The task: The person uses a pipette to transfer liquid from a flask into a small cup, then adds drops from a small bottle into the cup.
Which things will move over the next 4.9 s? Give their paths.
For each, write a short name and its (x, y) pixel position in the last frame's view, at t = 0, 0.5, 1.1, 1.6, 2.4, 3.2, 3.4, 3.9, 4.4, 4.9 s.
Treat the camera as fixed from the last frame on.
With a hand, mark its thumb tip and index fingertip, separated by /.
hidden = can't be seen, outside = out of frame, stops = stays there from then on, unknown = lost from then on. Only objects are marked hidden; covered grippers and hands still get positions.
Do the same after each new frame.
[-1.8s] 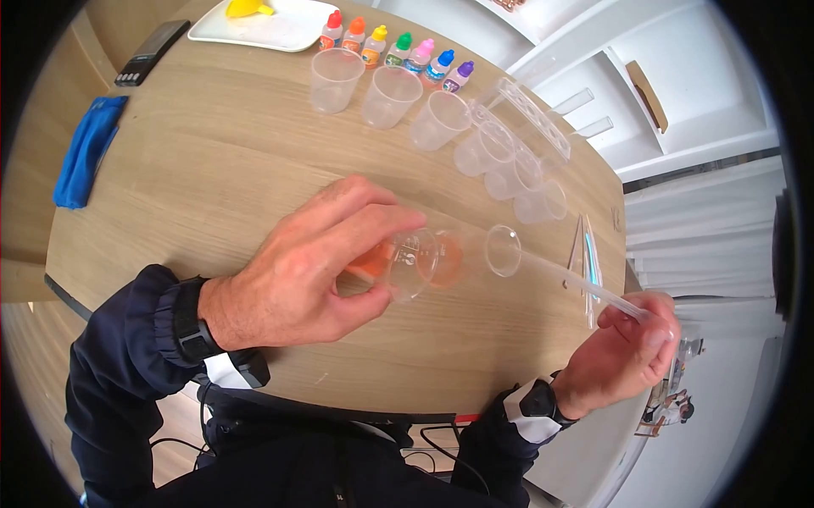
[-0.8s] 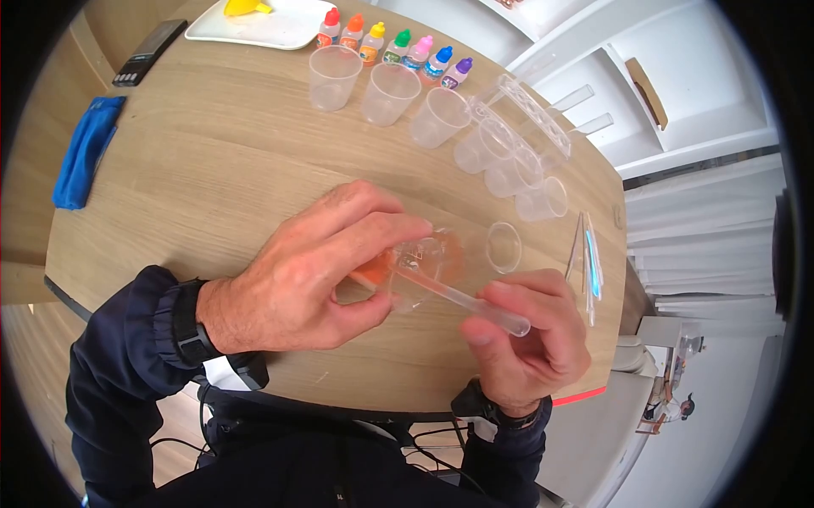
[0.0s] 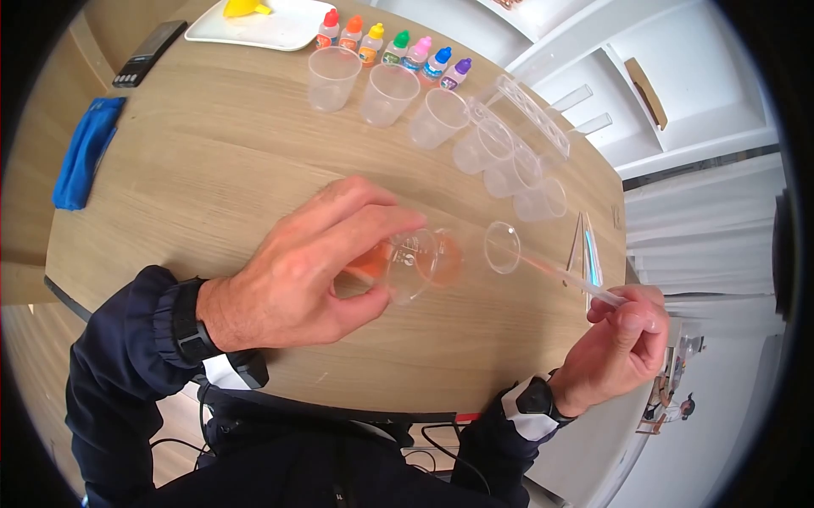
clear plastic pipette: (570, 278) (514, 304) (443, 294) (516, 301) (540, 302) (437, 294) (438, 294) (582, 288) (578, 296) (442, 295)
right hand: (632, 311)/(625, 292) (581, 365)/(601, 311) (445, 324)/(492, 300) (572, 349)/(597, 304) (616, 361)/(619, 314) (436, 327)/(487, 292) (440, 329)/(494, 292) (657, 327)/(642, 294) (648, 351)/(638, 311) (445, 323)/(492, 293)

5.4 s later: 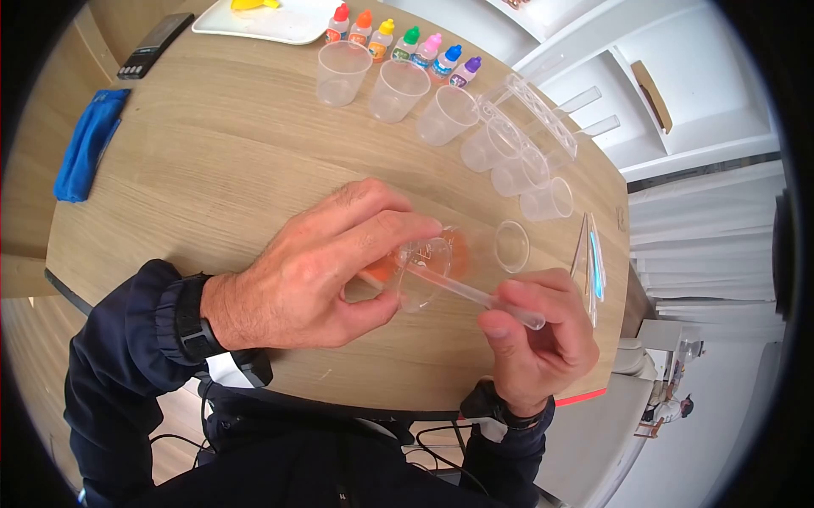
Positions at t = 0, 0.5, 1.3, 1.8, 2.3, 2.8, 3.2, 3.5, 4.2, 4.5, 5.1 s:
clear plastic pipette: (454, 287) (585, 297) (504, 302) (453, 290) (452, 291) (583, 281) (585, 287) (468, 305) (448, 291) (551, 303) (580, 284)
right hand: (460, 318)/(504, 285) (654, 340)/(640, 298) (553, 351)/(584, 307) (455, 320)/(497, 296) (460, 329)/(509, 290) (642, 316)/(632, 293) (647, 328)/(640, 304) (487, 343)/(534, 310) (450, 327)/(502, 292) (621, 362)/(627, 312) (645, 326)/(632, 305)

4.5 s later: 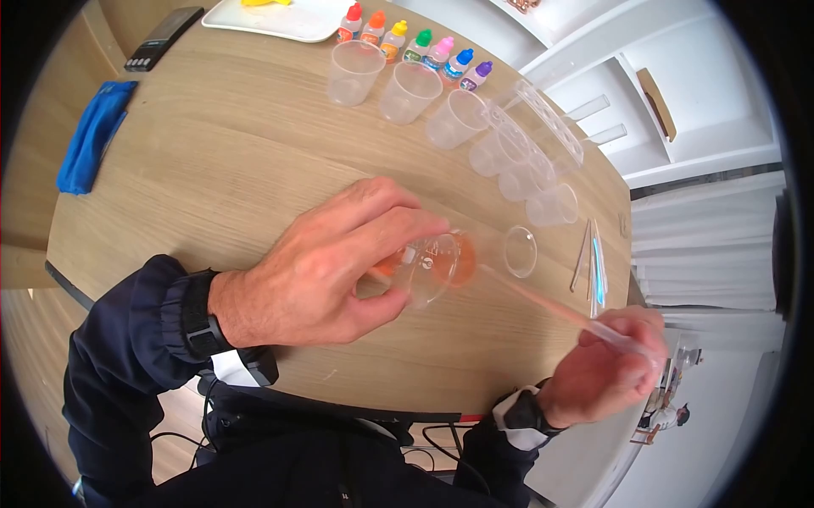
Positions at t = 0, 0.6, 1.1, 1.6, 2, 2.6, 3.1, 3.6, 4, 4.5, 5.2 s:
clear plastic pipette: (557, 309) (586, 290) (470, 304) (460, 299) (468, 301) (581, 291) (474, 304) (457, 295) (458, 294) (460, 295) (579, 292)
right hand: (624, 367)/(630, 319) (647, 333)/(635, 312) (472, 342)/(527, 312) (459, 334)/(508, 309) (476, 341)/(530, 304) (641, 330)/(631, 308) (480, 348)/(534, 311) (459, 326)/(501, 303) (455, 329)/(501, 296) (457, 329)/(510, 292) (633, 325)/(626, 308)

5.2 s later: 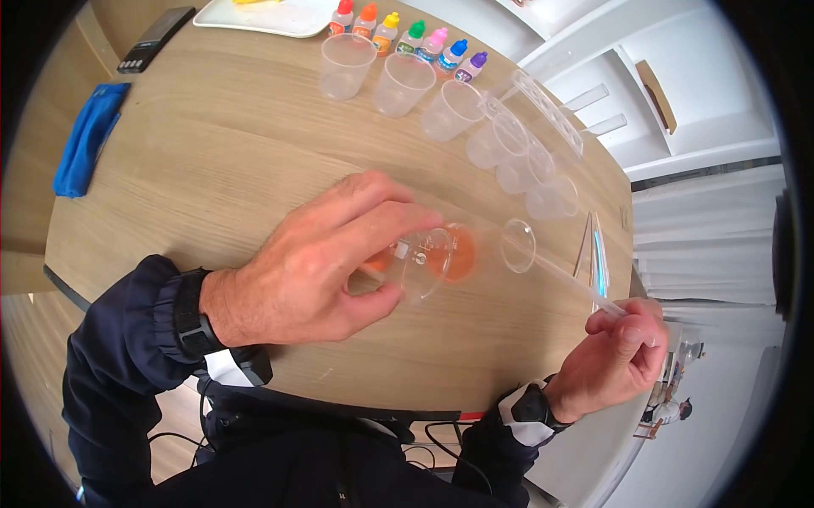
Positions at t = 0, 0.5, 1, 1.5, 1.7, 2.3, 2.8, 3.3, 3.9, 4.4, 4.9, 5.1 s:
clear plastic pipette: (580, 287) (588, 291) (468, 280) (468, 273) (468, 274) (462, 281) (461, 282) (460, 283) (591, 288) (597, 293) (457, 298) (457, 296)
right hand: (637, 322)/(629, 303) (674, 344)/(661, 285) (473, 319)/(521, 280) (484, 302)/(518, 269) (481, 299)/(517, 274) (472, 306)/(510, 285) (468, 311)/(513, 283) (464, 316)/(511, 282) (662, 339)/(652, 308) (662, 355)/(654, 325) (465, 328)/(512, 309) (468, 325)/(507, 310)

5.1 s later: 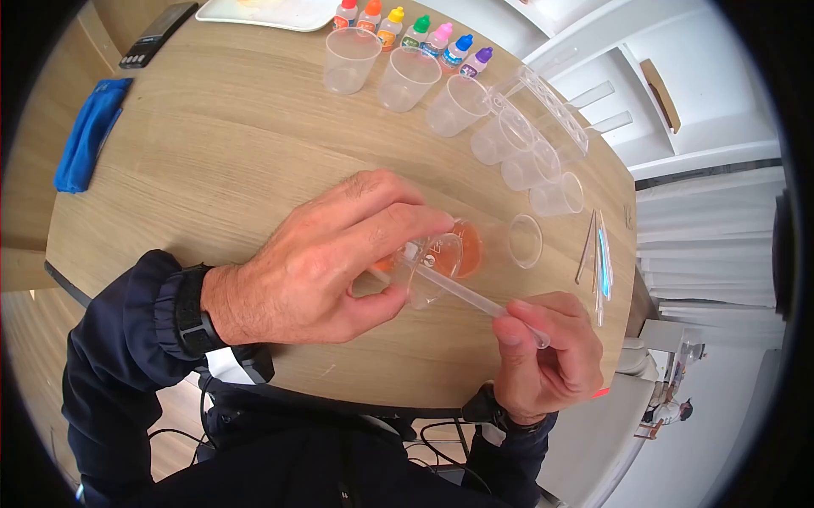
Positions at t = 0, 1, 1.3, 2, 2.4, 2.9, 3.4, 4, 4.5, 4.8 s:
clear plastic pipette: (462, 292) (594, 292) (591, 292) (458, 299) (458, 297) (597, 303) (591, 287) (453, 296) stops
right hand: (473, 322)/(513, 306) (662, 342)/(653, 314) (658, 341)/(645, 321) (461, 328)/(506, 309) (456, 335)/(507, 303) (651, 372)/(648, 328) (656, 342)/(646, 319) (457, 328)/(504, 306) (454, 330)/(504, 302) (455, 335)/(512, 299)

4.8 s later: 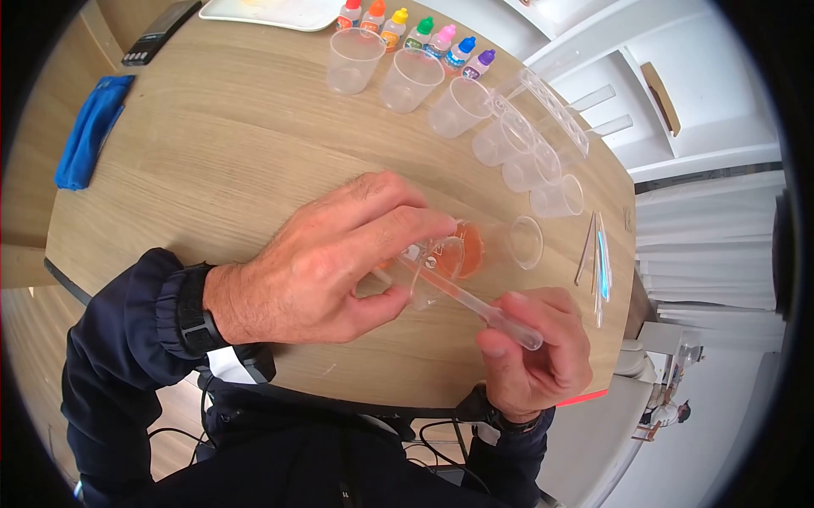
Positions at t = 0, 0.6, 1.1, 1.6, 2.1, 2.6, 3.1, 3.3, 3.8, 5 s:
clear plastic pipette: (455, 292) (584, 293) (482, 311) (452, 296) (455, 297) (456, 295) (589, 309) (591, 292) (535, 310) (453, 295)
right hand: (457, 334)/(513, 300) (644, 336)/(633, 317) (512, 369)/(563, 328) (456, 327)/(498, 310) (454, 333)/(504, 305) (458, 338)/(512, 301) (654, 376)/(651, 329) (661, 343)/(650, 317) (613, 385)/(627, 333) (457, 332)/(503, 311)

